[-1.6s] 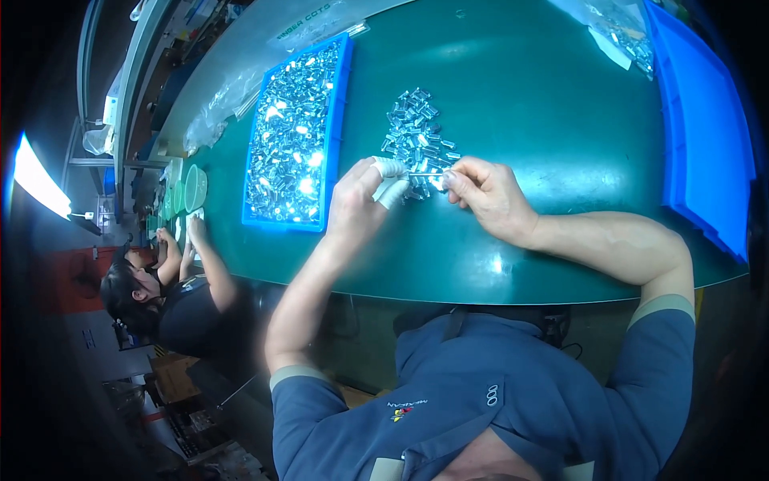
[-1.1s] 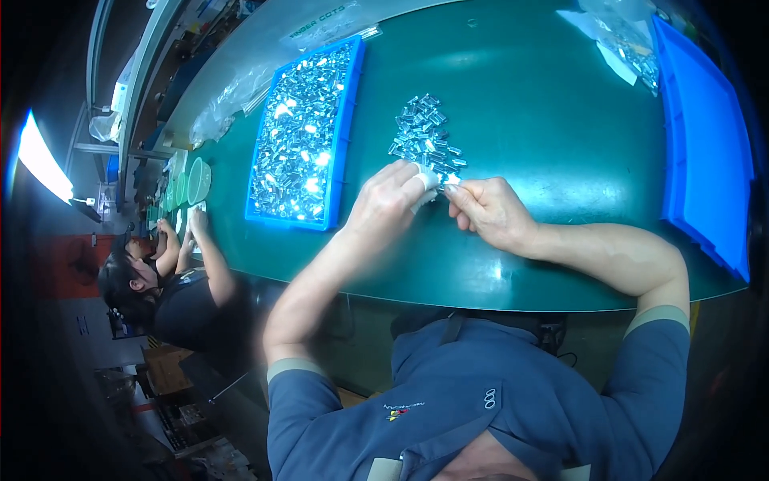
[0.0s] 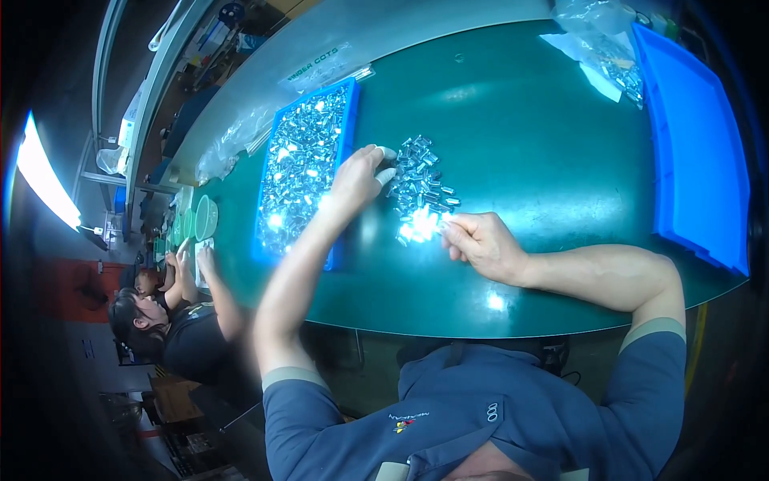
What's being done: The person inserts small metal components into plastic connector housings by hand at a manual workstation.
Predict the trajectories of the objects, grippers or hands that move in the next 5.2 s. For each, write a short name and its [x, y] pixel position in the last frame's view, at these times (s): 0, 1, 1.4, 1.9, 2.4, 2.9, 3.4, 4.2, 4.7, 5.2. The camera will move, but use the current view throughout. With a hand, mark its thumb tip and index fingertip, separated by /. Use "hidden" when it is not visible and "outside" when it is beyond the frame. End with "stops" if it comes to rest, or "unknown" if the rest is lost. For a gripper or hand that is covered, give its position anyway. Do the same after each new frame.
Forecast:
thin metal rod: [435, 225] [432, 219] [437, 225] [445, 224] [441, 207] [438, 211] [431, 208] [445, 266] [440, 258] [436, 249]
small shiny metal sleeve: hidden hidden hidden hidden hidden hidden [403, 197] [442, 265] [426, 263] hidden
left hand: [391, 172]/[391, 157] [409, 225]/[406, 215] [422, 235]/[421, 225] [424, 228]/[420, 218] [365, 164]/[361, 157] [381, 168]/[385, 147] [401, 199]/[397, 189] [439, 270]/[439, 262] [437, 266]/[437, 255] [289, 201]/[284, 196]
right hand: [444, 226]/[449, 249] [450, 219]/[450, 233] [450, 226]/[455, 244] [453, 223]/[455, 244] [456, 212]/[455, 235] [452, 219]/[454, 242] [451, 216]/[451, 236] [451, 271]/[452, 267] [453, 256]/[458, 263] [453, 245]/[455, 258]

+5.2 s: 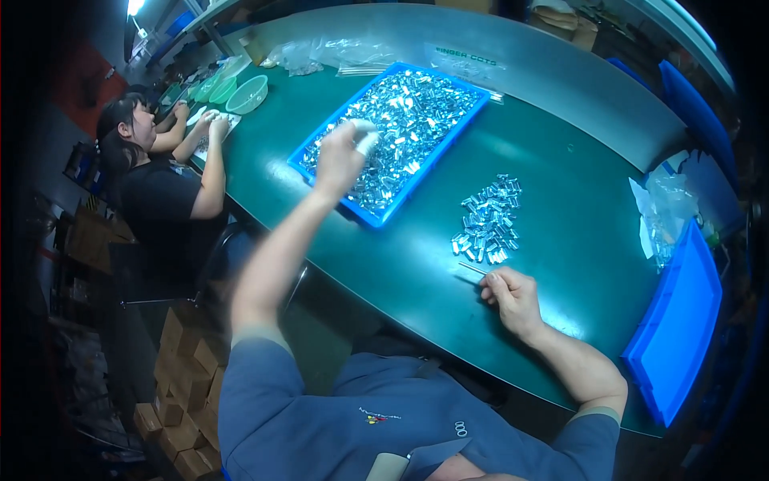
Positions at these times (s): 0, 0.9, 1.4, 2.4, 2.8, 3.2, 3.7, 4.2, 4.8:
thin metal rod: [473, 269] [485, 254] [481, 259] [482, 260] [482, 257] [472, 262] [473, 264] [473, 273] [490, 276]
small shiny metal sleeve: hidden hidden hidden hidden hidden [439, 239] [460, 257] [462, 270] hidden
left hand: [376, 140]/[373, 131] [454, 239]/[459, 229] [463, 258]/[470, 249] [378, 135]/[376, 125] [445, 240]/[452, 227] [432, 246]/[438, 234] [458, 263]/[466, 253] [472, 280]/[479, 266] [482, 282]/[484, 269]
right hand: [490, 275]/[482, 286] [501, 264]/[489, 271] [498, 267]/[487, 273] [498, 265]/[487, 280] [500, 262]/[488, 277] [490, 268]/[481, 277] [489, 272]/[481, 280] [489, 281]/[486, 284] [497, 272]/[495, 289]

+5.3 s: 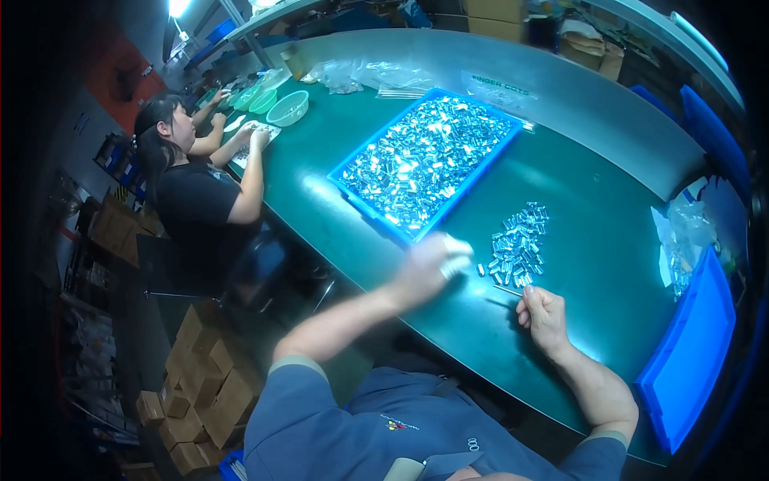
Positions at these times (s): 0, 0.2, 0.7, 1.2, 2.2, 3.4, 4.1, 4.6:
left hand: [465, 259]/[466, 250] [412, 170]/[409, 162] [464, 276]/[474, 258] [475, 282]/[484, 263] [483, 297]/[490, 286] [406, 161]/[405, 149] [468, 260]/[473, 249] [482, 287]/[486, 277]
right hand: [526, 287]/[518, 314] [520, 295]/[513, 320] [517, 290]/[510, 314] [513, 298]/[507, 317] [514, 300]/[509, 305] [526, 289]/[516, 313] [513, 294]/[506, 311] [515, 291]/[509, 304]

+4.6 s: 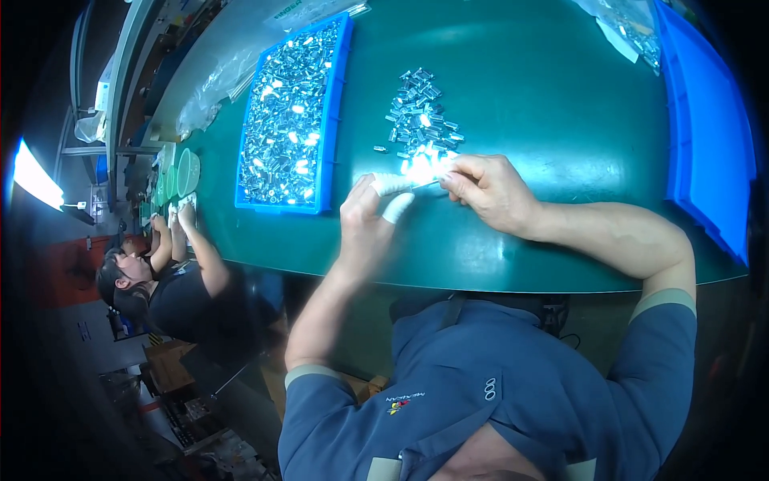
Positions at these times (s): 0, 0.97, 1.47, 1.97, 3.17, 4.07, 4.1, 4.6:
small shiny metal sleeve: [380, 149] [380, 149] [380, 149] [395, 154] hidden hidden hidden hidden
small shiny metal sleeve: hidden hidden hidden hidden hidden [389, 159] [389, 159] [407, 178]
left hand: [410, 196]/[404, 185] [418, 191]/[418, 179] [279, 129]/[272, 117] [389, 161]/[387, 147] [292, 137]/[286, 134] [385, 168]/[381, 157] [385, 170]/[381, 158] [406, 189]/[402, 180]

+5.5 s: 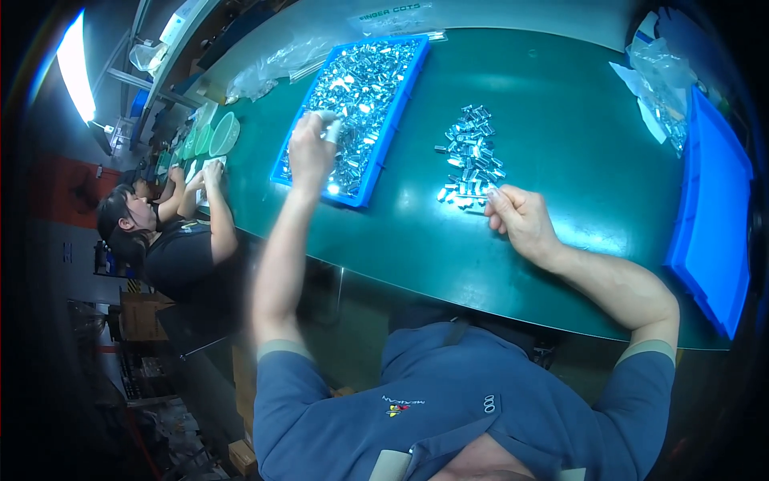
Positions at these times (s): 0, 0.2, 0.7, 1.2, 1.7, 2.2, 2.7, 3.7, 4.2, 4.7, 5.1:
small shiny metal sleeve: hidden hidden [438, 167] [450, 189] [450, 193] hidden hidden hidden hidden hidden hidden
small shiny metal sleeve: hidden hidden hidden hidden hidden hidden hidden [445, 147] [449, 191] [461, 204] hidden
left hand: [342, 127]/[338, 120] [383, 137]/[380, 122] [435, 170]/[436, 158] [445, 194]/[444, 182] [446, 195]/[446, 182] [468, 203]/[469, 195] [417, 189]/[417, 180] [440, 153]/[439, 143] [445, 200]/[442, 188] [456, 209]/[454, 198] [469, 219]/[468, 209]
right hand: [490, 192]/[489, 217] [487, 195]/[486, 218] [485, 198]/[483, 217] [491, 191]/[484, 209] [490, 194]/[484, 213] [485, 198]/[484, 223] [486, 197]/[485, 224] [482, 199]/[482, 224] [484, 197]/[482, 217] [483, 198]/[484, 225] [478, 207]/[484, 235]

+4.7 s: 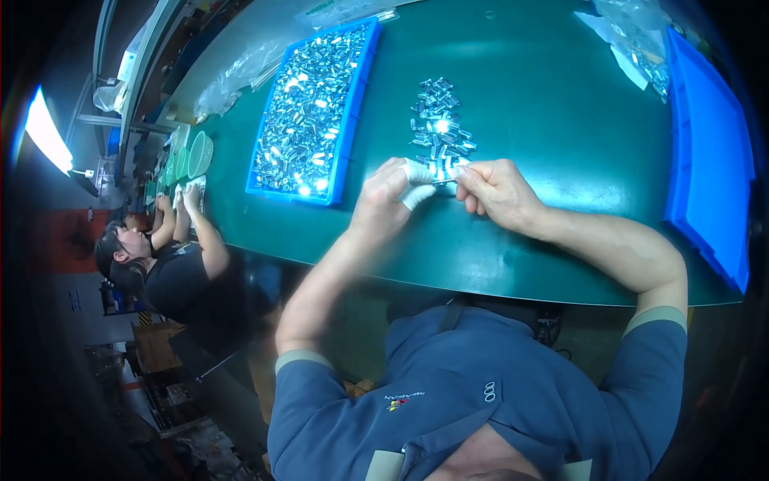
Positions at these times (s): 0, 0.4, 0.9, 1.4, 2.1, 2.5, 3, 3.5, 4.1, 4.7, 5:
thin metal rod: [446, 180] [452, 187] [435, 188] [434, 189] [438, 177] [442, 184] [443, 193] [432, 187] [433, 186] [438, 192] [445, 192]
small shiny metal sleeve: hidden hidden hidden hidden hidden hidden hidden hidden [411, 176] [425, 193] [435, 195]
left hand: [430, 189]/[425, 178] [445, 197]/[441, 187] [401, 198]/[396, 190] [388, 164]/[389, 148] [419, 183]/[416, 173] [428, 191]/[425, 181] [436, 201]/[432, 194] [310, 163]/[305, 157] [406, 183]/[403, 171] [422, 196]/[418, 185] [433, 201]/[430, 189]
right hand: [456, 173]/[462, 201] [453, 183]/[465, 211] [453, 182]/[463, 208] [452, 182]/[462, 207] [456, 177]/[459, 196] [454, 175]/[461, 203] [450, 196]/[459, 209] [453, 185]/[458, 204] stops

